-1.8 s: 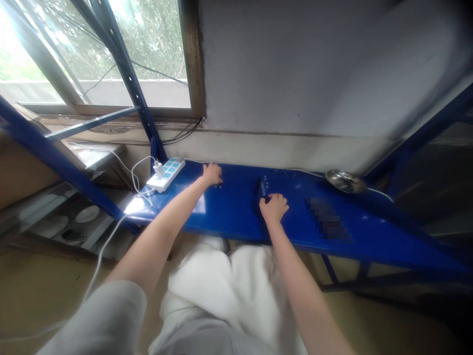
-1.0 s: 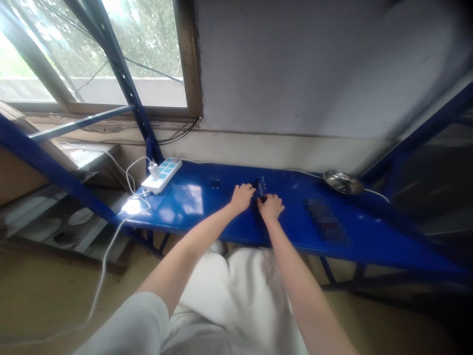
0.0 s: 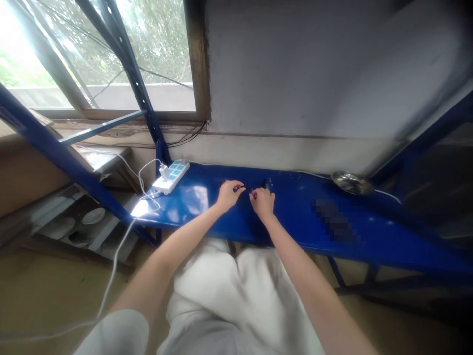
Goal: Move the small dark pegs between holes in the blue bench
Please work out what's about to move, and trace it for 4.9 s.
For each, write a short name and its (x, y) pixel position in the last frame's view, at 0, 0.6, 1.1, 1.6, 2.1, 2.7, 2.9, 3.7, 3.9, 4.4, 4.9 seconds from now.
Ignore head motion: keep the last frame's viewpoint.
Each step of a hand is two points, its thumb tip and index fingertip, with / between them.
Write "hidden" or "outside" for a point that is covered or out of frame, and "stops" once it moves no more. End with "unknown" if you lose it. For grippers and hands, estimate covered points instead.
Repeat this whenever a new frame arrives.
small dark peg: (254, 195) (245, 193) (243, 187) (231, 185) stops
small dark peg: (269, 191) (269, 191) (269, 191) (269, 191) (269, 191) (269, 191) (269, 191) (270, 193) (271, 193) (261, 193) (259, 195)
left hand: (244, 188)/(244, 187) (242, 191)/(242, 189) (226, 193)/(227, 193) (222, 194)/(225, 196) (221, 194)/(224, 196) (236, 200)/(240, 199) (256, 207)/(262, 195) (259, 189)/(261, 188) (255, 190)/(255, 188) (248, 192)/(248, 191) (253, 195)/(253, 193)
right hand: (252, 194)/(253, 197) (247, 192)/(246, 195) (240, 192)/(240, 192) (231, 189)/(231, 190) (231, 188)/(231, 189) (261, 195)/(260, 195) (272, 195)/(273, 193) (268, 192)/(269, 193) (269, 192)/(268, 193) (262, 193)/(261, 194) (260, 194)/(259, 195)

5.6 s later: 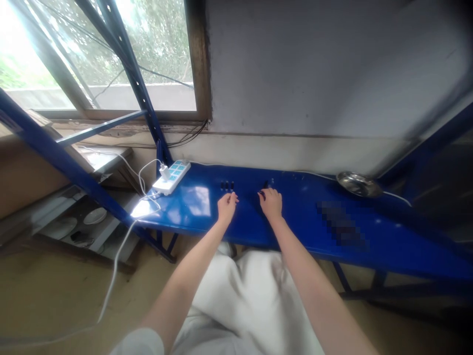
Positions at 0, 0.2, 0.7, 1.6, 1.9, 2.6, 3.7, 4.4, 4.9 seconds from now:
small dark peg: (262, 195) (253, 192) (242, 189) (237, 186) stops
small dark peg: (269, 185) (269, 185) (269, 185) (269, 185) (269, 185) (272, 190) (270, 192) (266, 194) (265, 194)
left hand: (234, 193)/(238, 198) (227, 193)/(232, 199) (223, 194)/(229, 200) (225, 194)/(230, 200) (234, 196)/(238, 203) (264, 195)/(267, 181) (261, 184)/(261, 183) (263, 190)/(264, 188) (262, 191)/(263, 189)
right hand: (260, 193)/(258, 193) (249, 191)/(249, 192) (239, 192)/(240, 191) (244, 193)/(244, 191) (271, 193)/(271, 193) (269, 190)/(271, 190) (268, 190)/(268, 190) (265, 192)/(265, 192) (263, 193)/(264, 193)

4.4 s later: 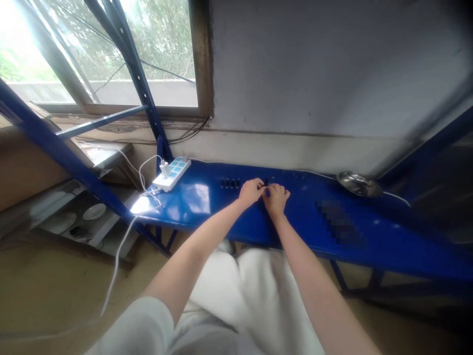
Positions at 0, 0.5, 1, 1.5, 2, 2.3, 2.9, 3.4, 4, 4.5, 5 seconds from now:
small dark peg: (267, 191) (266, 192) (260, 189) (246, 187) (244, 183) stops
small dark peg: (271, 179) (271, 179) (271, 179) (271, 179) (271, 179) (271, 179) (255, 190) (251, 195) stops
left hand: (264, 188)/(265, 186) (263, 189)/(264, 186) (238, 188)/(240, 193) (235, 190)/(238, 196) (236, 191)/(239, 198) (237, 191)/(239, 198) (245, 196)/(249, 186) (242, 195)/(246, 191) (238, 194)/(242, 191) (238, 193)/(242, 188) (245, 196)/(249, 193)
right hand: (265, 190)/(266, 190) (264, 191)/(265, 191) (257, 189)/(257, 189) (243, 188)/(245, 189) (258, 186)/(260, 190) (266, 187)/(273, 186) (254, 189)/(255, 191) (249, 193)/(250, 196) (254, 192)/(253, 193) stops

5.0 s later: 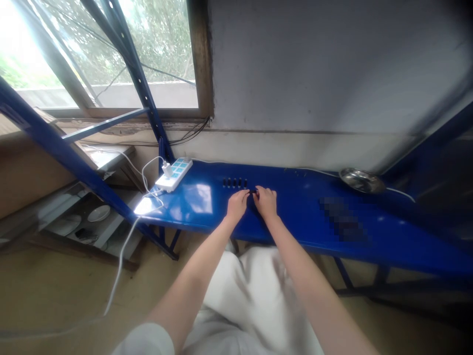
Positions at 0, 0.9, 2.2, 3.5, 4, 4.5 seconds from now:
small dark peg: (256, 194) (253, 186) (252, 184) (254, 187) (255, 196) (258, 196)
left hand: (248, 195)/(251, 191) (238, 191)/(240, 191) (239, 192)/(241, 196) (246, 194)/(245, 187) (246, 196)/(250, 191) (249, 196)/(252, 196)

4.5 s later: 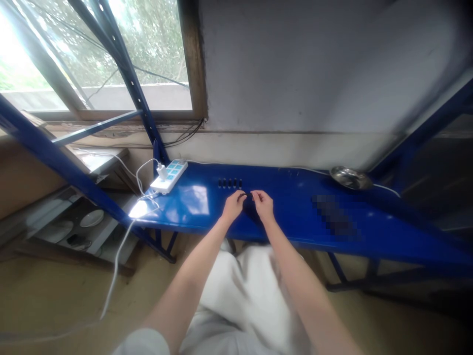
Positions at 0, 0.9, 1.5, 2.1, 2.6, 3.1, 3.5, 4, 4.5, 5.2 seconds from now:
small dark peg: (240, 183) (240, 183) (240, 183) (240, 183) (240, 183) (240, 183) (240, 183) (242, 185) (246, 195) (254, 192)
small dark peg: (253, 195) (248, 196) (244, 196) (266, 180) stops
right hand: (254, 192)/(251, 194) (251, 194)/(248, 194) (244, 198)/(244, 200) (263, 180)/(267, 182) (264, 180)/(264, 180) (267, 184)/(266, 183) (252, 188)/(252, 185) (239, 189)/(241, 188) (247, 195)/(243, 193) (254, 191)/(252, 188)

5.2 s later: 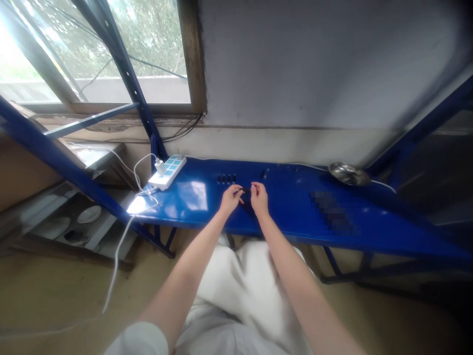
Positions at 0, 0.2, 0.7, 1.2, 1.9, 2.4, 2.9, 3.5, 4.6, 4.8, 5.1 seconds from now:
small dark peg: (253, 187) (252, 188) (251, 188) (249, 189) (245, 190) (242, 193) (240, 195) (267, 178) stops
right hand: (253, 186)/(251, 184) (252, 187)/(250, 184) (251, 187)/(249, 184) (251, 187)/(249, 184) (247, 189)/(243, 190) (241, 194)/(239, 194) (240, 194)/(240, 197) (263, 179)/(264, 181) stops

